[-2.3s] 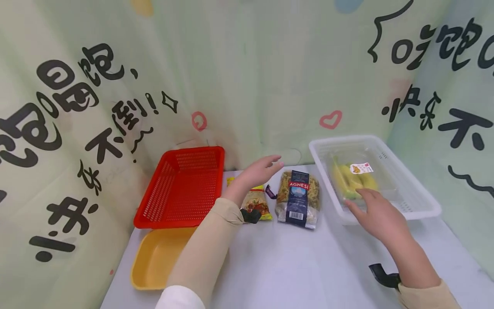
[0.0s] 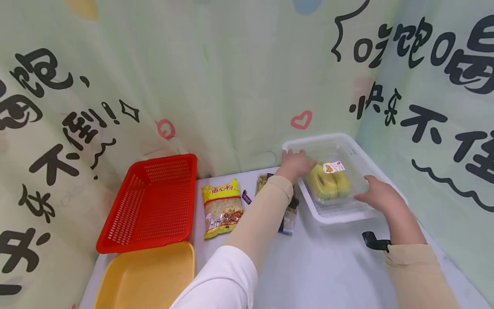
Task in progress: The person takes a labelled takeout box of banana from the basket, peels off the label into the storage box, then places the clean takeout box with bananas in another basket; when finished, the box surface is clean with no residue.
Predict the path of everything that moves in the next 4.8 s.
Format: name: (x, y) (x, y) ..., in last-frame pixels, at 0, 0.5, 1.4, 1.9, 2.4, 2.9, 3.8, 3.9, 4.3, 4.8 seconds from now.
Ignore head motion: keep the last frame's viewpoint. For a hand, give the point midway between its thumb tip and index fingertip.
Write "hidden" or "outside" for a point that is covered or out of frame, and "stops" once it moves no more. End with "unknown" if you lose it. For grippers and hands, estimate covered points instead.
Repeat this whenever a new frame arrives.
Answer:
clear plastic takeout box of bananas: (333, 175) (332, 175) (335, 173) (334, 162) (328, 153) (314, 156) (276, 174) (274, 176) (265, 193) (261, 206)
white banana sticker label: (333, 167) (333, 167) (335, 164) (335, 156) (328, 146) (313, 148) (276, 165) (273, 167) (264, 183) (261, 195)
left hand: (315, 156) (316, 158) (322, 160) (322, 148) (309, 140) (294, 143) (257, 162) (253, 165) (244, 178) (240, 190)
right hand: (363, 187) (360, 186) (359, 180) (355, 174) (347, 166) (333, 168) (308, 176) (305, 173) (293, 163) (281, 159)

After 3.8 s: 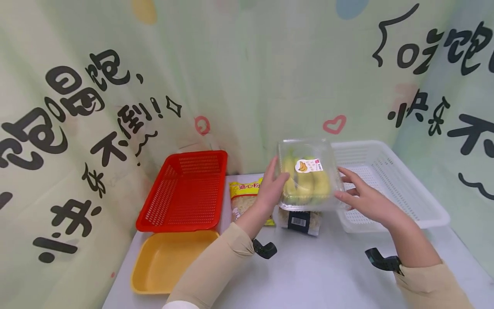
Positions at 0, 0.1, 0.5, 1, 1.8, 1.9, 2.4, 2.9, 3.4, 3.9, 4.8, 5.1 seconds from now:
clear plastic takeout box of bananas: (309, 174) (306, 176) (297, 192) (292, 204) (287, 210) (287, 210) (286, 204) (282, 207) (279, 210) (282, 214) (282, 212) (283, 208)
white banana sticker label: (308, 166) (305, 167) (295, 183) (291, 194) (285, 199) (286, 199) (286, 194) (283, 198) (276, 199) (279, 203) stops
left hand: (288, 162) (285, 164) (275, 177) (270, 188) (262, 191) (260, 191) (253, 199) (256, 203) (248, 204) (249, 204) (241, 198) (243, 198)
right hand: (341, 179) (337, 177) (325, 166) (312, 161) (303, 170) (305, 169) (317, 169) (318, 174) (314, 171) (301, 171) (310, 176) (316, 178)

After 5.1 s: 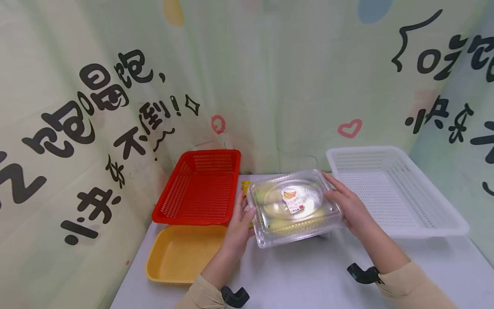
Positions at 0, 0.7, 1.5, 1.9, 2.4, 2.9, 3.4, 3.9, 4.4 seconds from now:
clear plastic takeout box of bananas: (295, 208) (292, 213) (292, 233) (289, 240) (290, 255) (291, 262) stops
white banana sticker label: (293, 201) (289, 207) (288, 226) (285, 233) (287, 249) (288, 255) stops
left hand: (255, 196) (258, 199) (259, 216) (255, 221) (256, 223) (258, 231) stops
right hand: (329, 180) (331, 194) (330, 214) (328, 220) (327, 227) (323, 231) (323, 230) (325, 227) (325, 218)

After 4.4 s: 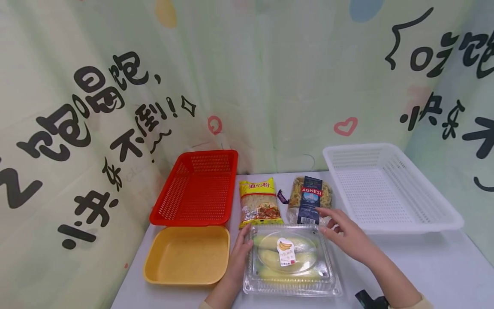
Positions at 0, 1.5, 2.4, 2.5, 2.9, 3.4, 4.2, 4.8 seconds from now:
right hand: (322, 216) (301, 252) (297, 257) (296, 256) (295, 251) (295, 249) (290, 243) (291, 241)

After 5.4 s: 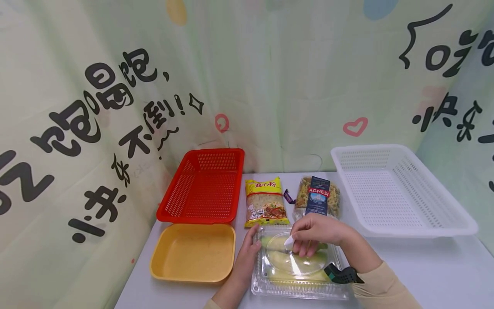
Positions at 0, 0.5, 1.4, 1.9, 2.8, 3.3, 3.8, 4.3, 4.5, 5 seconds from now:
white banana sticker label: (289, 243) (288, 229) (287, 226) (295, 220) (289, 221) (286, 221) (283, 223) stops
left hand: (265, 230) (265, 230) (265, 229) (266, 230) (266, 225) (281, 218) stops
right hand: (297, 239) (297, 226) (297, 221) (297, 218) (294, 217) (292, 219) (291, 221) stops

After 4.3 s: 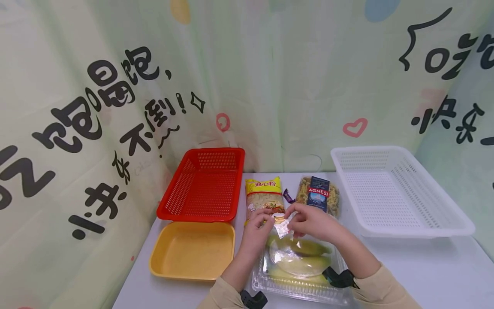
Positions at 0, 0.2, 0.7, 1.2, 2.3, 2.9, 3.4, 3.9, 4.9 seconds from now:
white banana sticker label: (282, 226) (283, 226) (283, 224) (283, 222) (284, 220) (283, 220) (282, 220) (283, 220) (274, 214)
yellow plastic storage box: (193, 251) (193, 251) (193, 251) (193, 251) (193, 251) (193, 250) (198, 251) (207, 252) (209, 252)
left hand: (281, 218) (282, 217) (282, 217) (261, 209) (168, 225) (173, 227) (176, 227) (186, 227) (187, 226)
right hand: (292, 220) (291, 221) (290, 222) (291, 220) (291, 219) (292, 219) (291, 219) (291, 219) (281, 213)

